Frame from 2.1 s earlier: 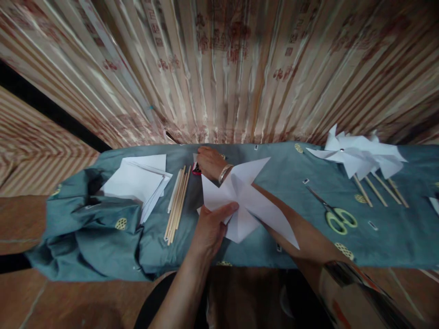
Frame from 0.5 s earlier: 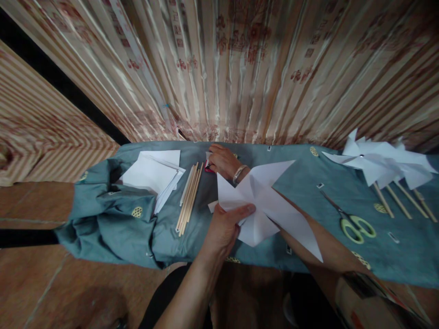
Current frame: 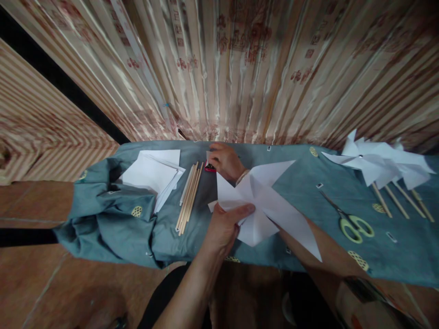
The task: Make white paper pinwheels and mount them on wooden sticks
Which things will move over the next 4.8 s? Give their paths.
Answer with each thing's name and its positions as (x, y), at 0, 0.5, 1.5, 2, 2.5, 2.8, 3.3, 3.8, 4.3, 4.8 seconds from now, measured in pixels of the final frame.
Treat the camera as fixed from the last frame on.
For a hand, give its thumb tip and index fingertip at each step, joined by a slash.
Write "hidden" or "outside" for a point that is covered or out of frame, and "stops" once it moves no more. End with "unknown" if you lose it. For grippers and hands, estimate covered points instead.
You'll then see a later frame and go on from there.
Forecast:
white paper pinwheel: (254, 205) (270, 207) (273, 214) (279, 211) (284, 212) (287, 212) (293, 215) (293, 215) (293, 216) (292, 212)
small metal thumbtack: hidden hidden hidden hidden (352, 225) (332, 241) hidden hidden hidden hidden
left hand: (258, 206)/(249, 192) (274, 209)/(261, 193) (277, 216)/(263, 207) (283, 216)/(269, 206) (289, 215)/(276, 206) (291, 215)/(279, 209) (296, 219)/(285, 216) (296, 220)/(287, 215) (296, 221)/(287, 216) (294, 216)/(283, 213)

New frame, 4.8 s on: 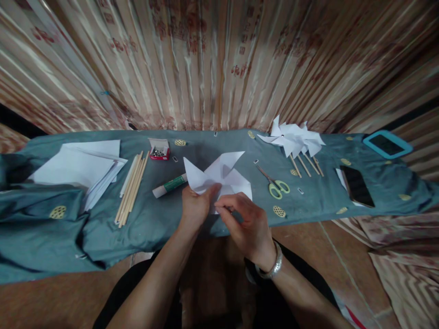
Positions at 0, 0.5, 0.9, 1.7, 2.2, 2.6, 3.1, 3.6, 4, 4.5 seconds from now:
white paper pinwheel: (220, 182) (221, 181) (220, 181) (220, 181) (229, 188) stops
left hand: (220, 185)/(215, 185) (222, 184)/(215, 183) (222, 185)/(215, 183) (222, 184)/(216, 182) (230, 190)/(224, 187) (230, 190)/(225, 188) (231, 192)/(226, 188) stops
right hand: (222, 207)/(215, 209) (212, 215)/(206, 220) (212, 214)/(205, 218) (235, 199)/(232, 200) stops

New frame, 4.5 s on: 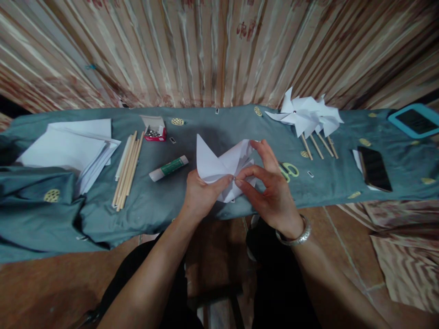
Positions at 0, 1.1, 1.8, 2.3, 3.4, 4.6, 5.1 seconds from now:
right hand: (240, 181)/(238, 183) (239, 180)/(242, 177) (249, 176)/(245, 161) (243, 183)/(241, 178) (239, 180)/(236, 175) stops

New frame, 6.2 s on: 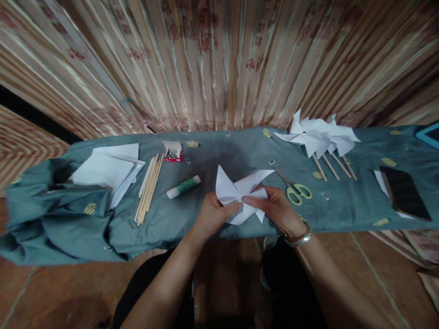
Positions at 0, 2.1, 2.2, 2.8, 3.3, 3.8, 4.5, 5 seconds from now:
white paper pinwheel: (241, 198) (249, 200) (249, 205) (246, 211) (257, 202) (266, 207) (279, 209) (278, 207)
wooden stick: hidden (145, 157) (161, 160) (244, 187) (251, 189) (263, 197) (267, 201) (268, 201)
small metal thumbtack: (241, 199) (251, 201) (250, 206) hidden hidden hidden hidden hidden
left hand: (244, 204)/(241, 197) (147, 174)/(144, 173) (163, 173)/(159, 173) (243, 203)/(237, 198) (240, 208)/(237, 212) (241, 213)/(232, 227) (240, 215)/(236, 225) (238, 214)/(232, 229)
right hand: (243, 198)/(247, 200) (253, 202)/(253, 201) (252, 207)/(251, 204) (249, 212)/(246, 208) (264, 202)/(262, 203) (282, 209)/(275, 204) (300, 215)/(286, 203) (286, 209)/(282, 205)

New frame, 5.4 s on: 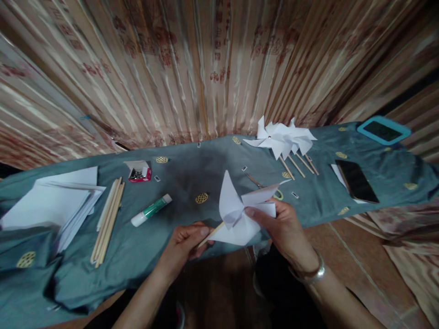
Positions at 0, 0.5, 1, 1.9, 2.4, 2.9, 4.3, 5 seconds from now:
white paper pinwheel: (243, 210) (242, 202) (234, 200) (229, 200) (224, 203) (218, 215) (214, 220) (215, 219)
wooden stick: (215, 231) (214, 230) (213, 229) (211, 226) (208, 257) (209, 276) (214, 275) (220, 270)
left hand: (210, 228)/(214, 246) (217, 235)/(219, 243) (214, 233)/(219, 233) (210, 233)/(216, 230) (218, 244)/(220, 242) (217, 262)/(220, 266) (219, 265)/(220, 263) (228, 263)/(230, 267)
right hand: (245, 211)/(242, 206) (243, 204)/(244, 202) (234, 200)/(234, 196) (229, 199)/(230, 194) (225, 204)/(226, 199) (219, 220)/(223, 215) (214, 222)/(223, 219) (214, 224)/(222, 219)

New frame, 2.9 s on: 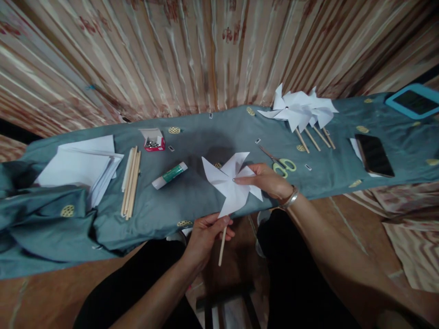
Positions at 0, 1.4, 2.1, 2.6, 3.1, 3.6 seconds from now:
wooden stick: (225, 228) (228, 230) (233, 227) stops
left hand: (233, 217)/(234, 222) (234, 220)/(234, 220) (241, 220)/(242, 224) stops
right hand: (234, 183)/(236, 181) (227, 188)/(236, 186) stops

